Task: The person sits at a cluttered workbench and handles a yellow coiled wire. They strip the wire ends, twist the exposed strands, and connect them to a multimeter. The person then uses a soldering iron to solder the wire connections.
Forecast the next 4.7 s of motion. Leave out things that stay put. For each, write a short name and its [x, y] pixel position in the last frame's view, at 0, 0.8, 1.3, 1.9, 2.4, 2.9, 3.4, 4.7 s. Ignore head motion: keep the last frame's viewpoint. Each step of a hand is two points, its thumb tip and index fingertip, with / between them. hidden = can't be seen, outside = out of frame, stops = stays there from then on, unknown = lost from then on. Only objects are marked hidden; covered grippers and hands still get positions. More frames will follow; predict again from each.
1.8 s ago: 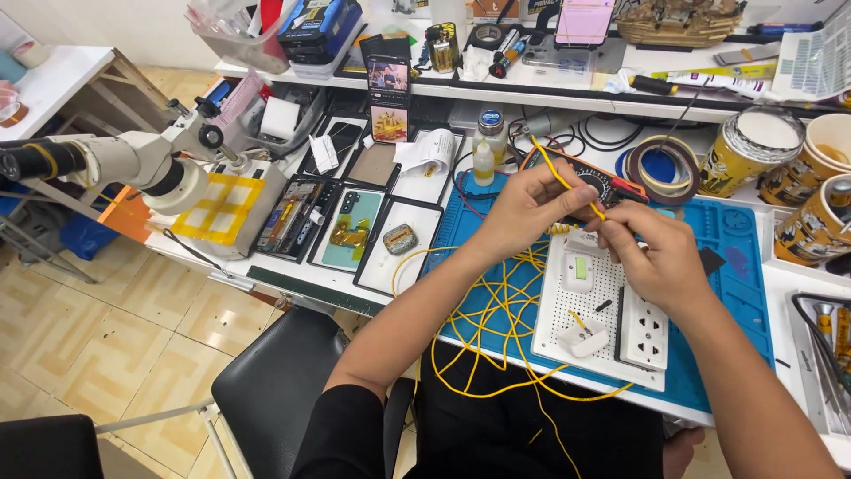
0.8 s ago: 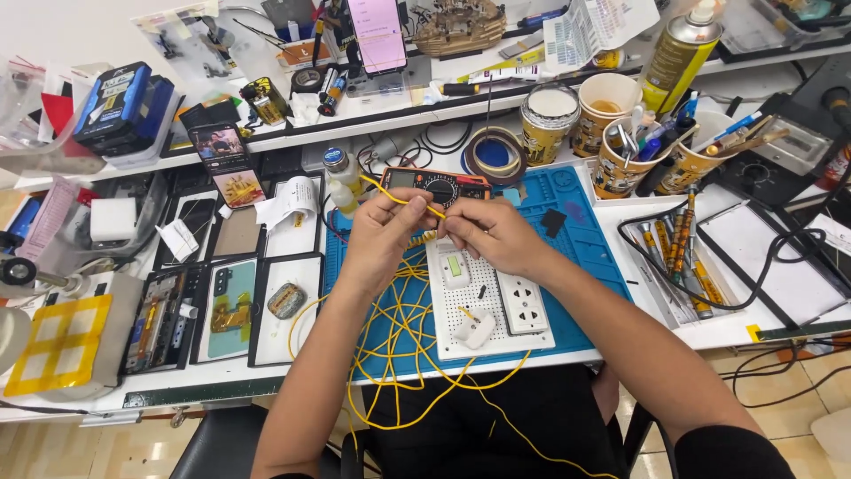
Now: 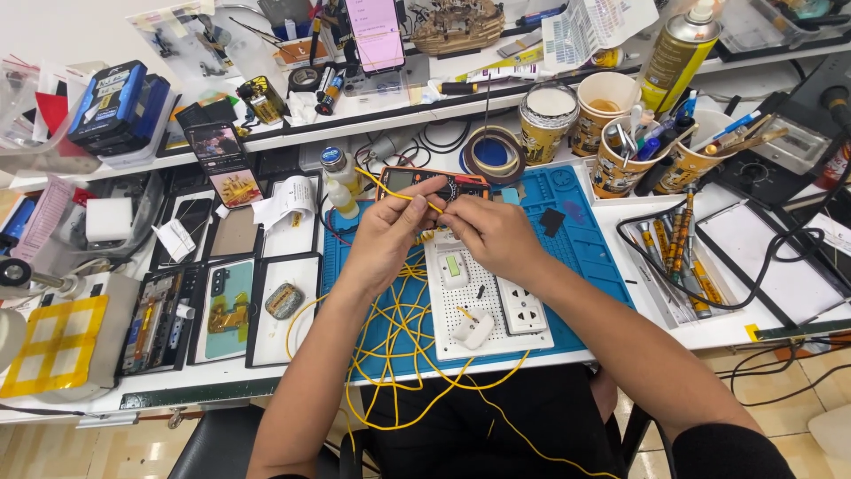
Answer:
yellow coiled wire: [433, 208] [431, 218] [424, 221] [418, 212] [411, 202] [426, 212] [426, 208] [429, 204]
left hand: [423, 197]/[440, 179] [424, 200]/[434, 193] [413, 193]/[425, 195] [438, 215]/[435, 204] [435, 205]/[417, 200] [441, 214]/[424, 211] [437, 210]/[417, 205] [438, 206]/[443, 202]
right hand: [443, 213]/[447, 227] [441, 223]/[446, 239] [435, 231]/[437, 247] [454, 212]/[442, 238] [451, 209]/[441, 208] [453, 204]/[440, 217] [449, 213]/[435, 219] [451, 212]/[436, 220]

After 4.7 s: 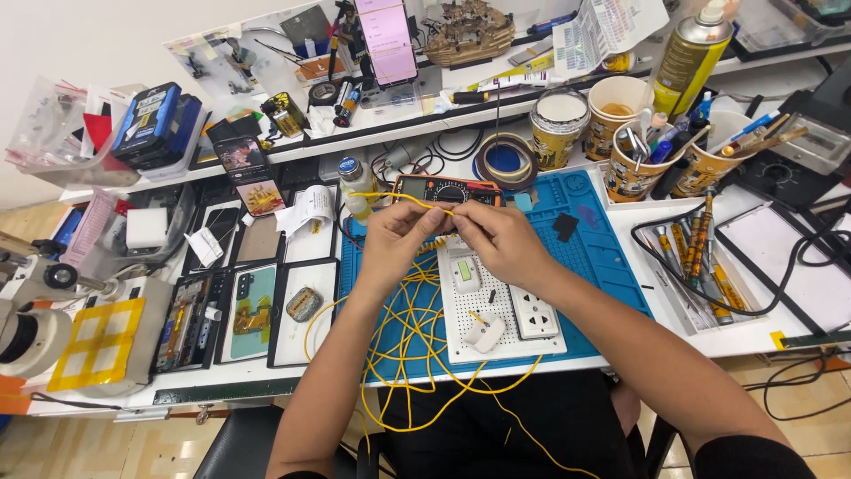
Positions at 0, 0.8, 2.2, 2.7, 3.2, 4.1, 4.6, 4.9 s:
yellow coiled wire: [436, 209] [439, 211] [440, 210] [429, 216] [428, 213] [438, 209] [441, 216] [437, 231]
left hand: [445, 211]/[450, 208] [448, 218]/[444, 207] [449, 216]/[447, 200] [445, 214]/[442, 202] [438, 215]/[430, 206] [442, 210]/[447, 206] [435, 206]/[443, 218] [430, 210]/[440, 198]
right hand: [458, 217]/[443, 224] [463, 212]/[452, 233] [457, 210]/[449, 230] [454, 215]/[444, 228] [456, 212]/[446, 227] [457, 216]/[443, 226] [454, 222]/[439, 229] [446, 237]/[436, 251]

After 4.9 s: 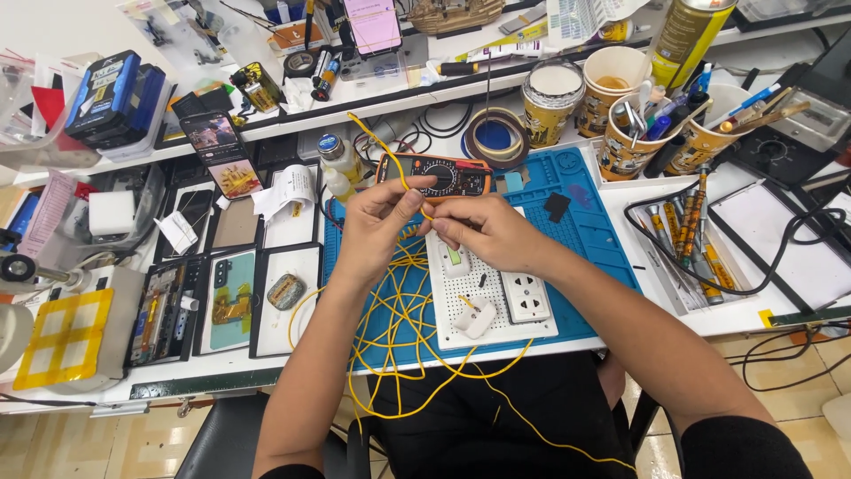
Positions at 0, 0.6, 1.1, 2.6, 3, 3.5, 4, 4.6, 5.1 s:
yellow coiled wire: [424, 212] [425, 210] [428, 203] [426, 198] [428, 197] [413, 194] [414, 201] [425, 190] [426, 217]
left hand: [417, 190]/[427, 176] [417, 191]/[430, 179] [431, 200]/[432, 180] [411, 180]/[412, 193] [443, 206]/[429, 184] [426, 201]/[426, 191] [426, 205]/[425, 200] [429, 206]/[430, 189] [426, 213]/[439, 200]
right hand: [434, 218]/[424, 233] [437, 214]/[430, 233] [439, 208]/[425, 217] [442, 204]/[429, 208] [448, 203]/[437, 217] [449, 199]/[444, 218] [448, 193]/[441, 201] [447, 193]/[437, 212] [452, 193]/[445, 206]

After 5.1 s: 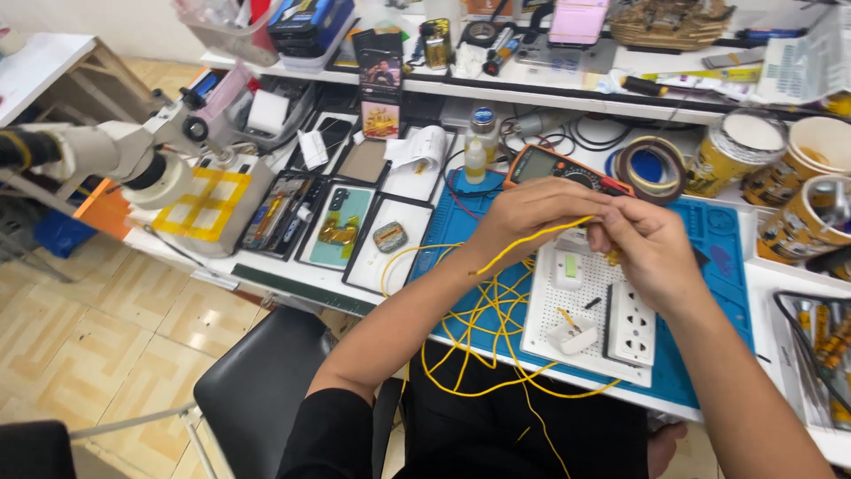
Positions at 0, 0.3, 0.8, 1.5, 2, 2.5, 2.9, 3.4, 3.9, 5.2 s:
yellow coiled wire: [574, 224] [578, 218] [575, 201] [584, 195] [585, 198] [558, 207] [566, 205] [566, 207] [595, 200] [600, 209]
left hand: [589, 220]/[608, 212] [598, 215]/[606, 207] [590, 200]/[587, 198] [589, 195]/[581, 193] [591, 206]/[577, 192] [579, 203]/[559, 196] [595, 226]/[583, 206] [590, 205]/[563, 203] [596, 201]/[573, 194] [602, 215]/[612, 192]
right hand: [605, 210]/[590, 220] [596, 212]/[588, 219] [587, 219]/[574, 217] [594, 221]/[581, 235] [604, 212]/[590, 231] [599, 217]/[589, 223] [609, 212]/[593, 237] [602, 214]/[590, 231] [615, 207]/[588, 212] [616, 213]/[613, 239]

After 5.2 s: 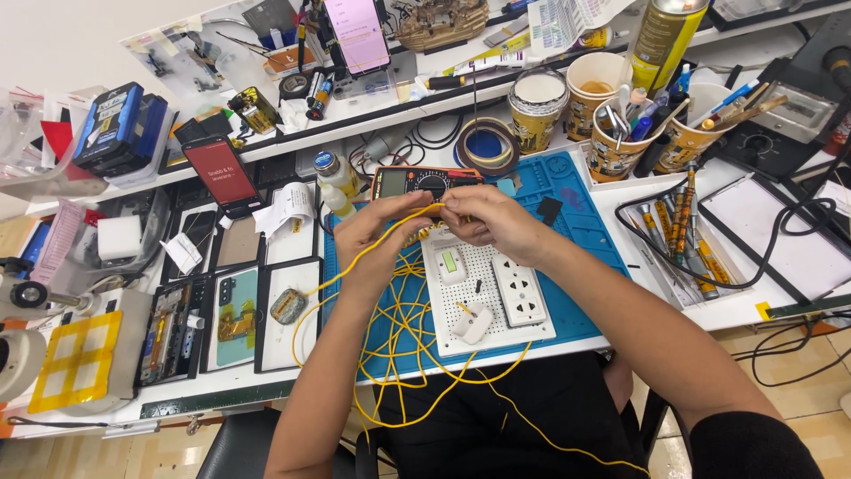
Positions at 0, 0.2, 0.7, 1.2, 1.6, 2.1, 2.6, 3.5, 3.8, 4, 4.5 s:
yellow coiled wire: [425, 210] [423, 213] [420, 206] [421, 210] [421, 216] [416, 213] [416, 224] [414, 209] [408, 208] [404, 208] [431, 236]
left hand: [427, 215]/[420, 195] [413, 205]/[418, 192] [417, 206]/[425, 196] [412, 201]/[423, 210] [416, 212]/[417, 237] [428, 217]/[427, 202] [424, 223]/[419, 216] [408, 207]/[412, 199] [393, 198]/[410, 191] [391, 199]/[406, 190] [427, 224]/[433, 221]
right hand: [445, 205]/[453, 229] [435, 217]/[442, 242] [441, 210]/[440, 239] [438, 210]/[440, 238] [440, 207]/[439, 234] [440, 211]/[434, 237] [433, 211]/[420, 222] [434, 211]/[417, 220] [433, 212]/[421, 220] [429, 214]/[420, 233] [428, 223]/[416, 236]

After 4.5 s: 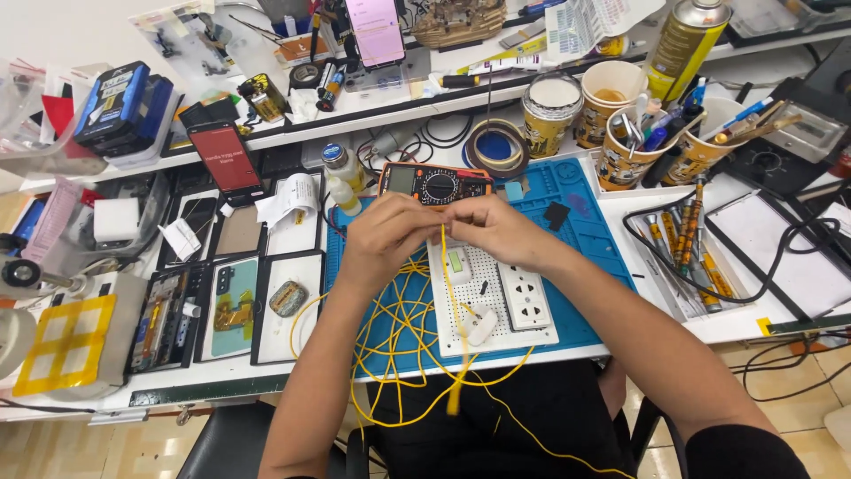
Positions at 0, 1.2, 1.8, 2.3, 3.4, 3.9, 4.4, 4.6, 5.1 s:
yellow coiled wire: [443, 234] [440, 215] [431, 220] [408, 230] [407, 220] [446, 242] [421, 236] [426, 223] [421, 214]
left hand: [440, 221]/[447, 218] [445, 224]/[425, 227] [440, 221]/[423, 224] [442, 228]/[421, 227] [422, 210]/[419, 211] [447, 227]/[447, 227] [430, 219]/[421, 224] [419, 205]/[422, 218] [403, 193]/[412, 206]
right hand: [440, 221]/[427, 233] [453, 197]/[446, 224] [446, 206]/[443, 233] [447, 204]/[444, 234] [439, 214]/[426, 225] [445, 210]/[434, 226] [432, 236]/[430, 243] [439, 223]/[436, 236] [435, 217]/[427, 229]

